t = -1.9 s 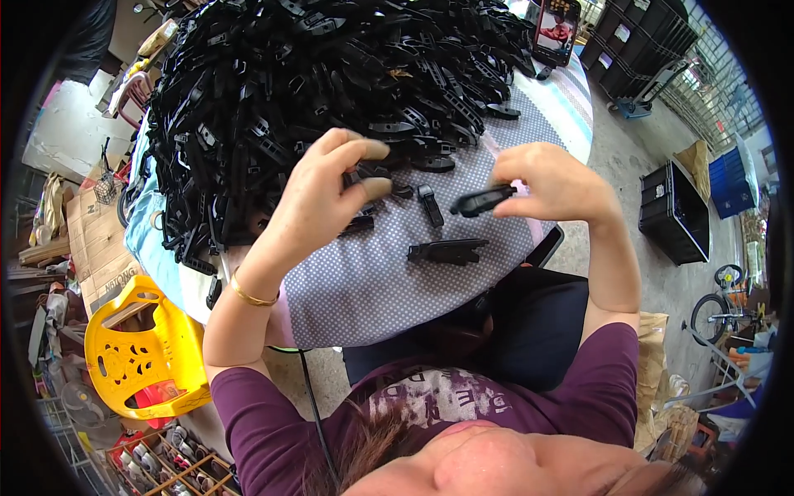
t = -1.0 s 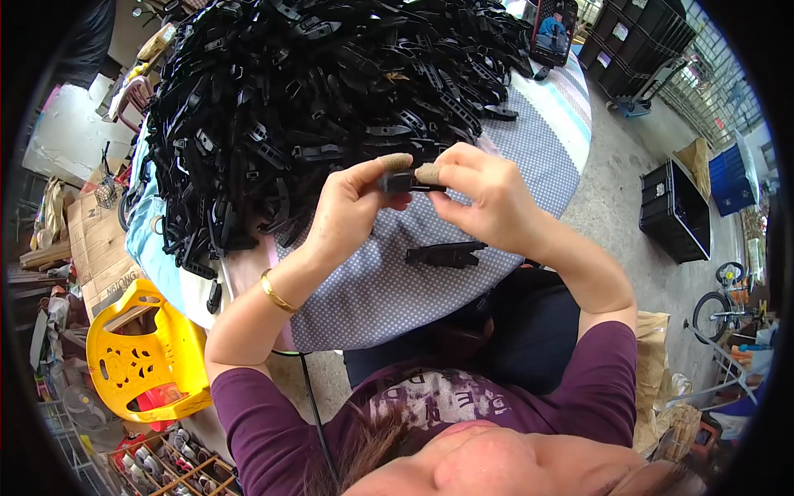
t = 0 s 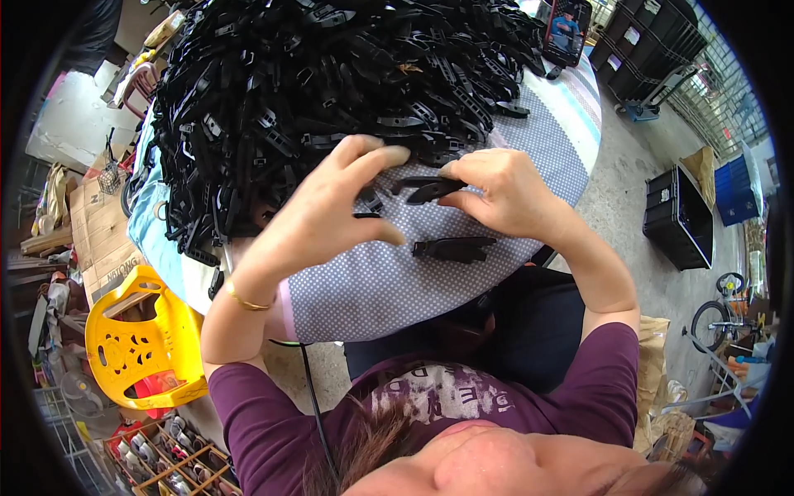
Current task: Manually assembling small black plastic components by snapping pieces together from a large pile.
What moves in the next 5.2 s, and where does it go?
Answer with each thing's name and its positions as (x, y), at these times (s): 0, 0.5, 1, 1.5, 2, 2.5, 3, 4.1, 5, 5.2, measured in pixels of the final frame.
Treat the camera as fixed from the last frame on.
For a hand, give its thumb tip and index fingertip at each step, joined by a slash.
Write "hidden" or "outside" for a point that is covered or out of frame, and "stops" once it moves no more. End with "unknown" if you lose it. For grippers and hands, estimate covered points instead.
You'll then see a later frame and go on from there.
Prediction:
black plastic clip piece: (434, 190) (440, 231) (440, 231) (440, 231) (440, 231) (440, 231) (440, 231) hidden hidden hidden
black plastic clip piece: hidden (417, 182) (403, 151) (413, 159) (420, 169) (423, 169) (423, 188) (429, 227) stops
black plastic clip piece: hidden hidden hidden hidden hidden hidden hidden (411, 162) (429, 188) (439, 213)
left hand: (389, 236)/(402, 155) (409, 190)/(416, 150) (395, 167)/(400, 143) (404, 169)/(417, 148) (420, 182)/(424, 147) (419, 188)/(425, 141) (418, 201)/(425, 161) (407, 177)/(405, 140) (416, 204)/(426, 171) (431, 223)/(435, 191)
right hand: (449, 206)/(449, 185) (453, 172)/(452, 153) (473, 201)/(452, 171) (453, 174)/(450, 149) (443, 180)/(433, 147) (436, 197)/(431, 158) (439, 214)/(447, 183) (431, 177)/(422, 155) (452, 197)/(450, 174) (457, 154)/(450, 137)

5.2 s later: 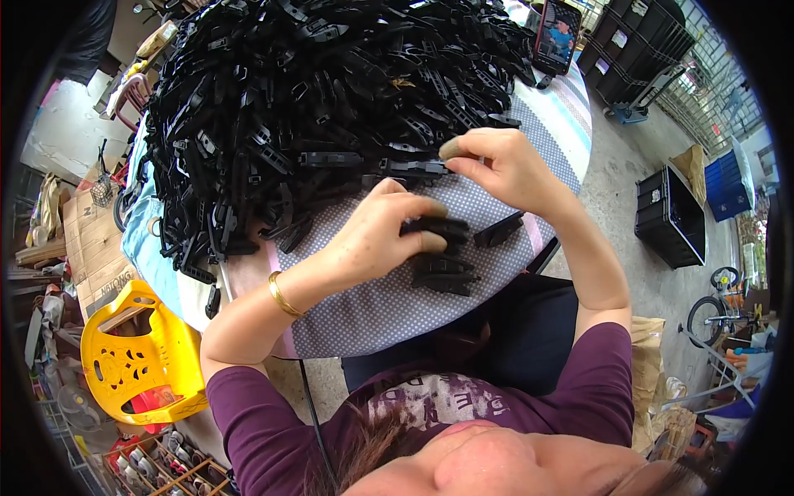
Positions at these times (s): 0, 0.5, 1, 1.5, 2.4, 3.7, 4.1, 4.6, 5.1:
black plastic clip piece: (413, 166) (417, 172) (391, 179) (405, 171) (407, 170) (457, 263) hidden hidden hidden
black plastic buckle piece: hidden (414, 143) (422, 153) (436, 164) (423, 169) hidden hidden hidden hidden
black plastic clip piece: hidden hidden hidden hidden hidden (375, 201) (397, 201) (402, 181) (406, 172)
left hand: (427, 237)/(431, 205) (405, 185)/(404, 167) (392, 194)/(389, 163) (409, 185)/(401, 150) (408, 190)/(400, 145) (425, 277)/(437, 244) (375, 193)/(388, 178) (388, 176)/(401, 166) (386, 178)/(390, 152)
right hand: (453, 168)/(445, 151) (422, 139)/(417, 122) (433, 159)/(435, 144) (421, 181)/(425, 165) (423, 180)/(432, 174) (403, 212)/(388, 198) (415, 210)/(411, 200) (421, 180)/(410, 158) (424, 180)/(416, 156)

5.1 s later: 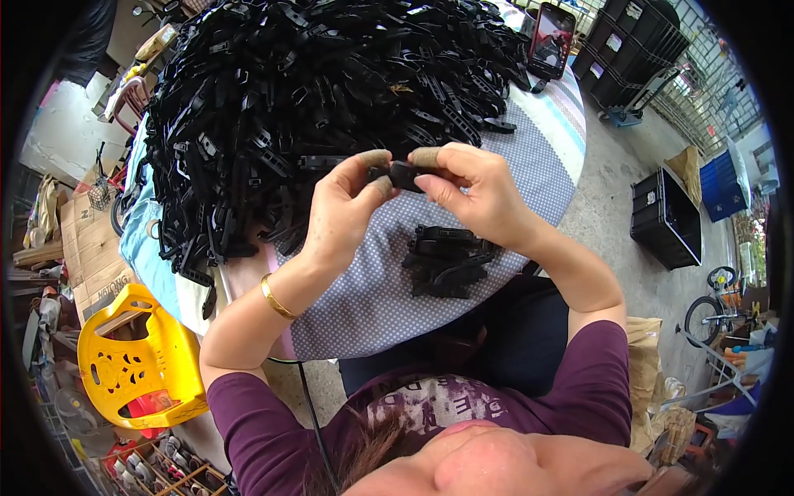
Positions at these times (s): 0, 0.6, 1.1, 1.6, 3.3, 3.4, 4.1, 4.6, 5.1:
left hand: (385, 181)/(388, 156) (392, 181)/(389, 154) (413, 198)/(409, 160) (435, 223)/(408, 135) (409, 166)/(413, 139) (404, 167)/(409, 137) (442, 279)/(447, 168) (398, 188)/(413, 165) (393, 210)/(413, 189)
right hand: (422, 183)/(414, 159) (411, 195)/(415, 142) (422, 207)/(418, 181) (421, 203)/(402, 202) (419, 209)/(415, 201) (417, 203)/(412, 199) (426, 210)/(414, 203) (453, 140)/(444, 123) (431, 116)/(429, 93)

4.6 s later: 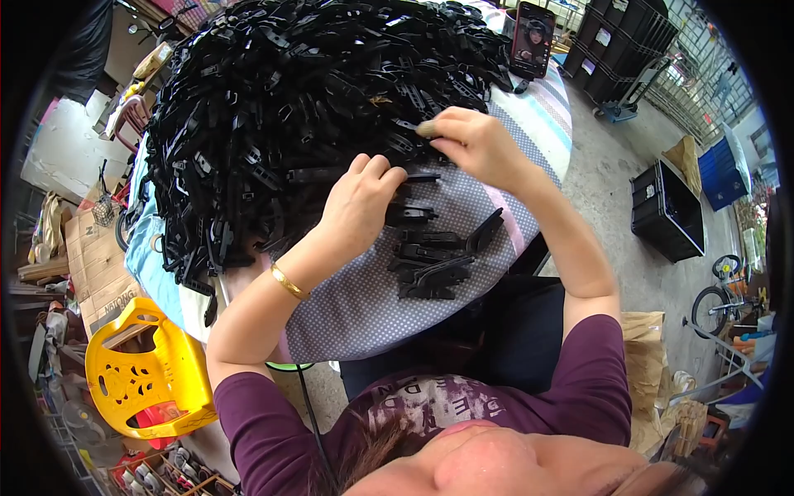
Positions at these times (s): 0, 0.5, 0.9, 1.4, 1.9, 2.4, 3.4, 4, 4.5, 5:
black plastic clip piece: (409, 215) (409, 215) (411, 215) (412, 216) (406, 189) (403, 167) (404, 186) (417, 221) (424, 237) (424, 237)
black plastic clip piece: (416, 179) (418, 190) (420, 189) (420, 189) (420, 189) (420, 189) (420, 189) (420, 189) (418, 188) (399, 173)
left hand: (383, 196)/(396, 173) (380, 217)/(397, 196) (391, 236)/(414, 212) (393, 222)/(403, 201) (390, 202)/(398, 179) (383, 178)/(386, 161) (389, 200)/(397, 161) (409, 233)/(418, 205) (401, 199)/(413, 177) (398, 189)/(394, 171)
right hand: (433, 146)/(423, 130) (410, 125)/(406, 103) (348, 106)/(338, 81) (421, 144)/(410, 126) (421, 155)/(435, 136) (415, 142)/(415, 151) (412, 207)/(413, 171) (444, 160)/(435, 139) (433, 148)/(428, 127) (433, 137)/(423, 124)

